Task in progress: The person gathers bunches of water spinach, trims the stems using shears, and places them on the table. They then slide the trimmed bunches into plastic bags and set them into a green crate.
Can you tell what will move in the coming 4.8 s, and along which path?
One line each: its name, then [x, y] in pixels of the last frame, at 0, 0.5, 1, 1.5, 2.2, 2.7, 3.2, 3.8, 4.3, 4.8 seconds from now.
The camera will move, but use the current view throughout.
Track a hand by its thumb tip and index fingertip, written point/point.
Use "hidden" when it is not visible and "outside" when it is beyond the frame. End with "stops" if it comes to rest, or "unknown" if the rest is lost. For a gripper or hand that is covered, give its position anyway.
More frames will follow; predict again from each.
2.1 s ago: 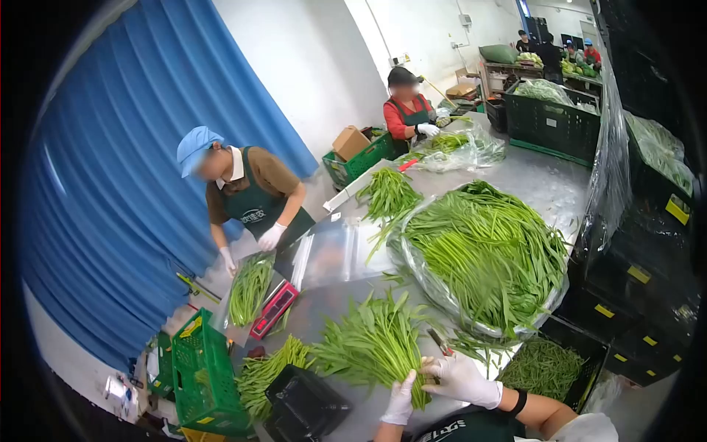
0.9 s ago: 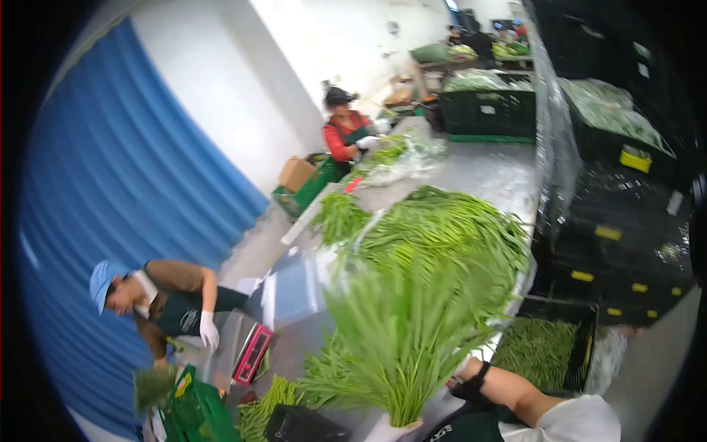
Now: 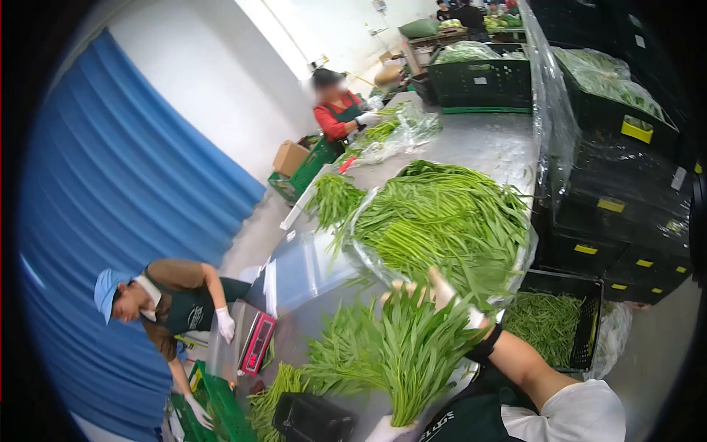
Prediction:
bunch of water spinach: [415, 359] [364, 352] [367, 359] [372, 358] [332, 330] [274, 321] [273, 377] [274, 414] stops
left hand: [413, 426]/[412, 417] [393, 384]/[400, 373] [371, 385]/[384, 364] [385, 388]/[393, 368] [392, 378]/[392, 379] [356, 410]/[353, 399] unknown
right hand: [433, 268]/[397, 282] [415, 362]/[409, 359] [390, 383]/[387, 374] [400, 357]/[404, 357] [376, 374]/[372, 360] [284, 341]/[283, 334] unknown

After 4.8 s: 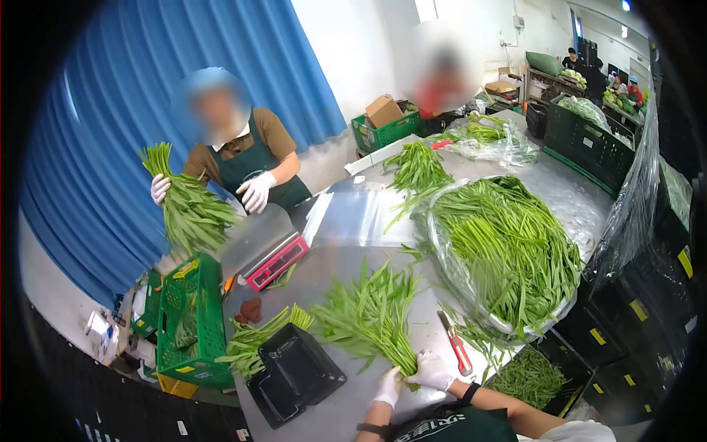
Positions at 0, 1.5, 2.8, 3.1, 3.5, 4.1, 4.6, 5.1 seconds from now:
bunch of water spinach: hidden hidden [403, 331] [407, 324] [413, 225] [394, 315] [401, 324] [404, 320]
left hand: [398, 367]/[399, 364] [404, 367]/[407, 367] [415, 384]/[413, 373] [404, 387]/[406, 378] [394, 398]/[387, 380] [422, 335]/[429, 330] [433, 349]/[438, 343] [427, 356]/[431, 352]
right hand: [404, 379]/[420, 360] [442, 278]/[442, 269] [413, 368]/[410, 365] [421, 345]/[419, 351] [425, 313]/[418, 305] [418, 365]/[423, 333] [449, 354]/[451, 330] [438, 351]/[437, 344]

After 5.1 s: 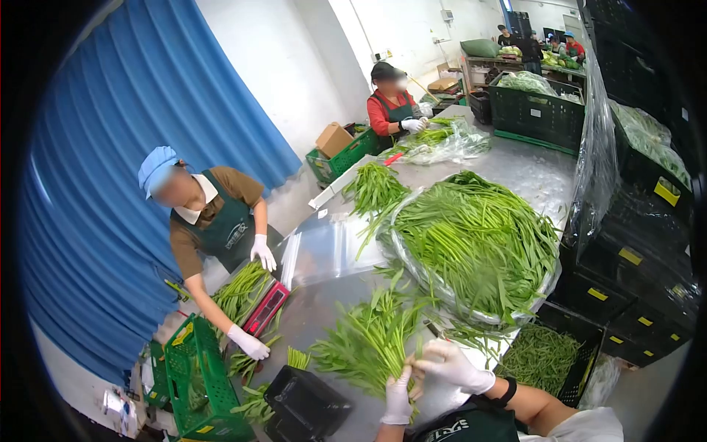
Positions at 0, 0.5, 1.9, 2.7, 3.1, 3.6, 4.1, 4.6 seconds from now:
bunch of water spinach: [382, 340] [419, 312] [403, 316] [403, 308] [402, 299] [407, 304] [404, 307] [395, 313]
left hand: [413, 368]/[417, 363] [446, 360]/[448, 357] [432, 358]/[430, 351] [435, 356]/[433, 351] [437, 356]/[428, 352] [438, 361]/[436, 358] [436, 362]/[431, 357] [431, 362]/[429, 351]
right hand: [419, 362]/[417, 355] [486, 345]/[486, 318] [453, 395]/[450, 389] [475, 382]/[469, 385] [412, 340]/[420, 332] [471, 344]/[462, 332] [423, 325]/[428, 320] [558, 341]/[541, 355]

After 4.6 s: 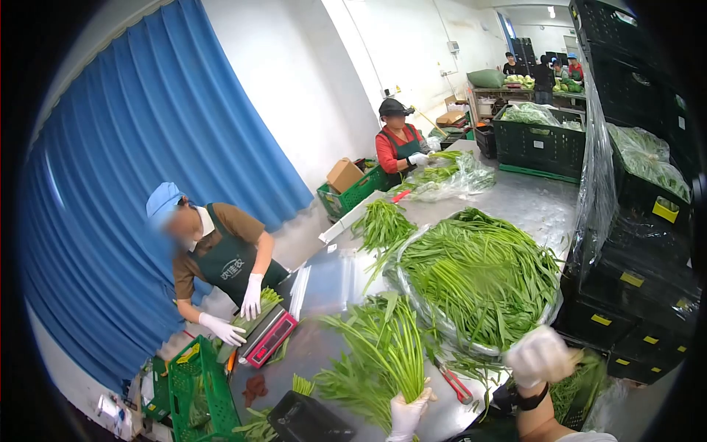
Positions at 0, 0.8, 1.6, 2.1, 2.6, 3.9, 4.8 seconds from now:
bunch of water spinach: [395, 345] [393, 348] [405, 344] [400, 351] [401, 356] [408, 350] [407, 358]
left hand: [429, 391]/[427, 381] [424, 395]/[422, 386] [427, 400]/[423, 391] [427, 402]/[422, 393] [430, 404]/[427, 398] [438, 400]/[438, 392] [425, 406]/[426, 398]
right hand: [542, 370]/[527, 383] [514, 407]/[489, 421] [430, 357]/[427, 336] [428, 345]/[435, 338] [412, 373]/[424, 370] [426, 367]/[422, 354] [439, 344]/[448, 326]

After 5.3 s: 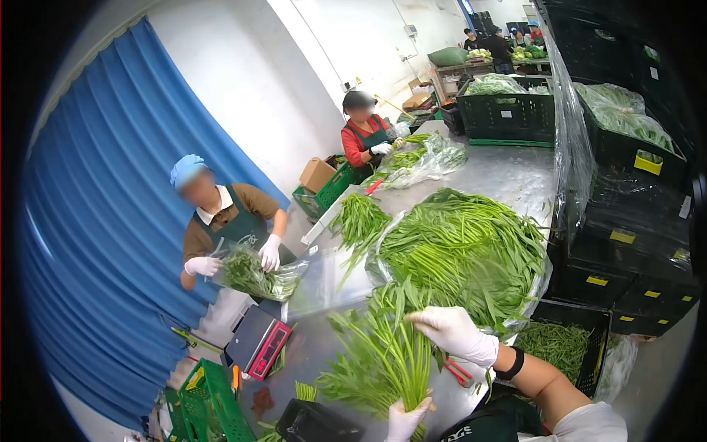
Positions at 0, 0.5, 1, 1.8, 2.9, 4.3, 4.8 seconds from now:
bunch of water spinach: [402, 348] [409, 351] [417, 353] [400, 342] [398, 340] [436, 327] [421, 332]
left hand: [426, 399]/[426, 391] [432, 400]/[431, 394] [434, 402]/[435, 393] [414, 399]/[418, 392] [409, 397]/[415, 394] [435, 386]/[441, 388] [428, 392]/[431, 397]
right hand: [419, 331]/[412, 324] [412, 334]/[413, 326] [432, 289]/[432, 288] [430, 343]/[428, 333] [411, 363]/[410, 358] [545, 331]/[550, 319] [409, 376]/[408, 375]

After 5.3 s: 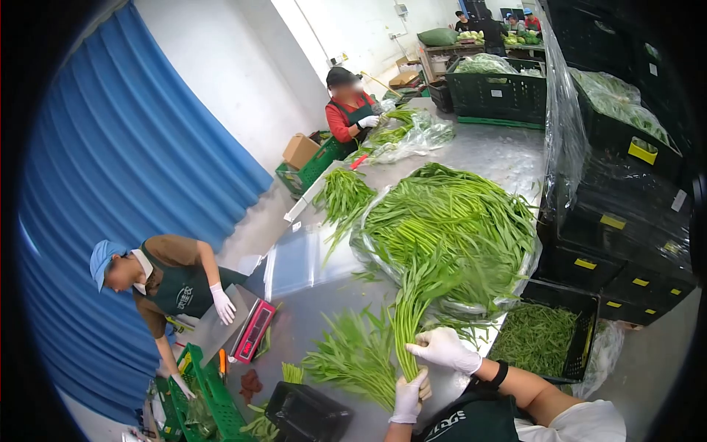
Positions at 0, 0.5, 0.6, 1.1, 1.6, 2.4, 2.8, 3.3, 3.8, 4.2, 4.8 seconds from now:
bunch of water spinach: [409, 312] [393, 311] [388, 314] [384, 311] [373, 316] [357, 308] [360, 302] [325, 310] [316, 363] [312, 381] [331, 358]
bunch of water spinach: [359, 359] [359, 359] [359, 359] [359, 359] [359, 359] [359, 359] [359, 359] [359, 359] [359, 359] [359, 359] [315, 366]
left hand: [426, 369]/[423, 370] [396, 364]/[406, 371] [390, 365]/[399, 375] [379, 379]/[388, 391] [374, 382]/[378, 395] [368, 394]/[375, 410] [370, 386]/[376, 402] [343, 382]/[350, 397] [332, 389]/[335, 380] [357, 404]/[358, 403] [365, 389]/[366, 391]
right hand: [406, 349]/[418, 347] [509, 300]/[495, 306] [530, 292]/[512, 295] [398, 356]/[393, 342] [424, 363]/[412, 360] [379, 344]/[374, 329] [380, 351]/[381, 344] [471, 334]/[475, 332] [409, 385]/[414, 377] [389, 398]/[397, 386] [379, 403]/[384, 372]

